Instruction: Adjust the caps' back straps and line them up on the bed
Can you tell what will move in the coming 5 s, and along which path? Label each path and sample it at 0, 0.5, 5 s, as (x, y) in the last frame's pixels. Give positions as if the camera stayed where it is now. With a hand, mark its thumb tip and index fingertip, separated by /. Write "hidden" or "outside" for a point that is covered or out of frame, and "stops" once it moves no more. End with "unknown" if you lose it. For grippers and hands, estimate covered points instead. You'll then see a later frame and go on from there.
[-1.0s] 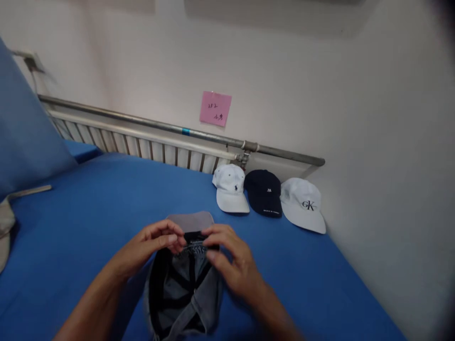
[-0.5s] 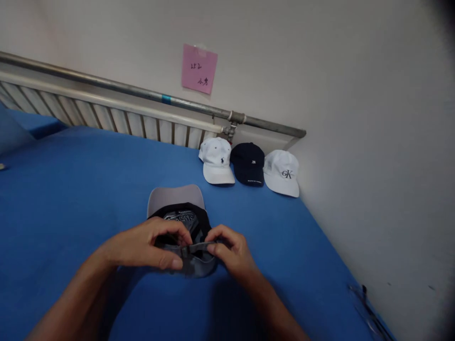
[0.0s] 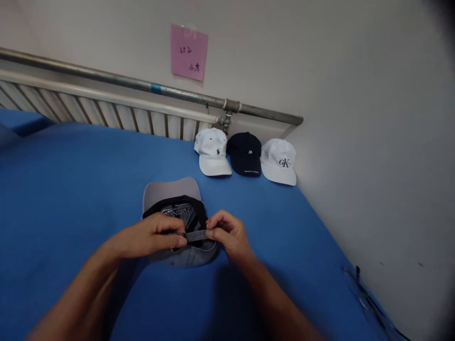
left hand: (189, 241)/(176, 248) (189, 232)/(190, 236) unknown
right hand: (208, 231)/(211, 229) (209, 235)/(208, 228) (205, 233)/(204, 234)

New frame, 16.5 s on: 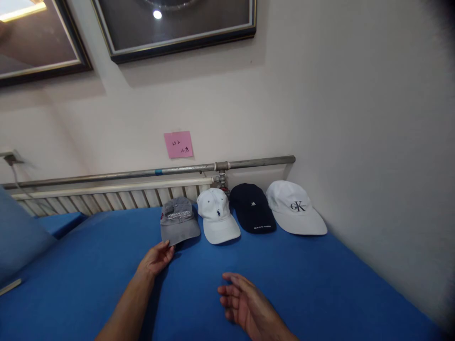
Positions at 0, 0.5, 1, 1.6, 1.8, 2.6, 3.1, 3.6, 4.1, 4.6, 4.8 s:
gray baseball cap: (175, 215) (181, 226) (180, 224) stops
beige baseball cap: (10, 286) (10, 286) (10, 286) (10, 286) outside outside outside outside outside (186, 339) (190, 336)
right hand: (229, 272)/(225, 274) (229, 276)/(225, 277) (227, 279)/(224, 279) (220, 295)/(218, 284) (220, 303)/(219, 287) (259, 340)/(249, 339) outside outside outside outside outside

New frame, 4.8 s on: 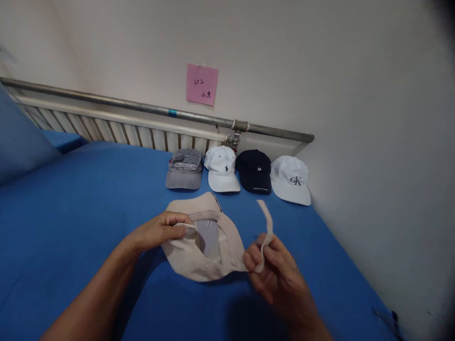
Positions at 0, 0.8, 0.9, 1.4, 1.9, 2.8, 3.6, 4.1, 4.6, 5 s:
beige baseball cap: (203, 238) (195, 238) stops
left hand: (192, 233)/(193, 236) (189, 227)/(186, 234) (188, 225)/(185, 233) (192, 230)/(185, 237) (193, 231)/(187, 239) (196, 230)/(189, 239) (198, 228)/(189, 237) (200, 225)/(190, 235) (202, 232)/(194, 239) (202, 236)/(192, 242)
right hand: (263, 243)/(259, 243) (207, 238)/(206, 244) (211, 236)/(210, 243) (207, 234)/(208, 239) (205, 238)/(208, 242) (204, 239)/(206, 244) (203, 238)/(206, 242) (207, 235)/(208, 237) (208, 238)/(209, 235) (207, 242)/(210, 236)

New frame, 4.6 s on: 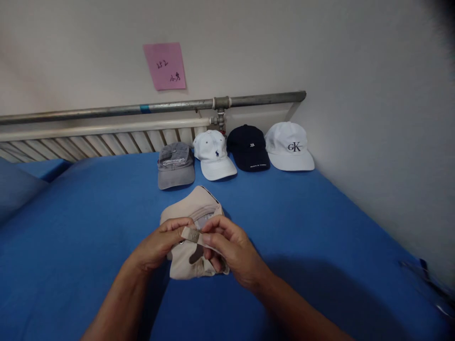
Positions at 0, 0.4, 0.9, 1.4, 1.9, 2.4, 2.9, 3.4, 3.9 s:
left hand: (197, 231)/(191, 240) (198, 235)/(190, 243) (200, 237)/(193, 243) (194, 228)/(190, 233) (196, 243)/(187, 259) (191, 247)/(180, 262) (186, 242)/(176, 257) (187, 241)/(171, 254) (186, 221)/(193, 240)
right hand: (203, 236)/(205, 232) (203, 241)/(206, 233) (203, 241)/(208, 236) (200, 251)/(197, 239) (201, 254)/(197, 245) (206, 258)/(200, 250) (212, 255)/(205, 249) (212, 253)/(205, 246) (209, 250)/(204, 244)

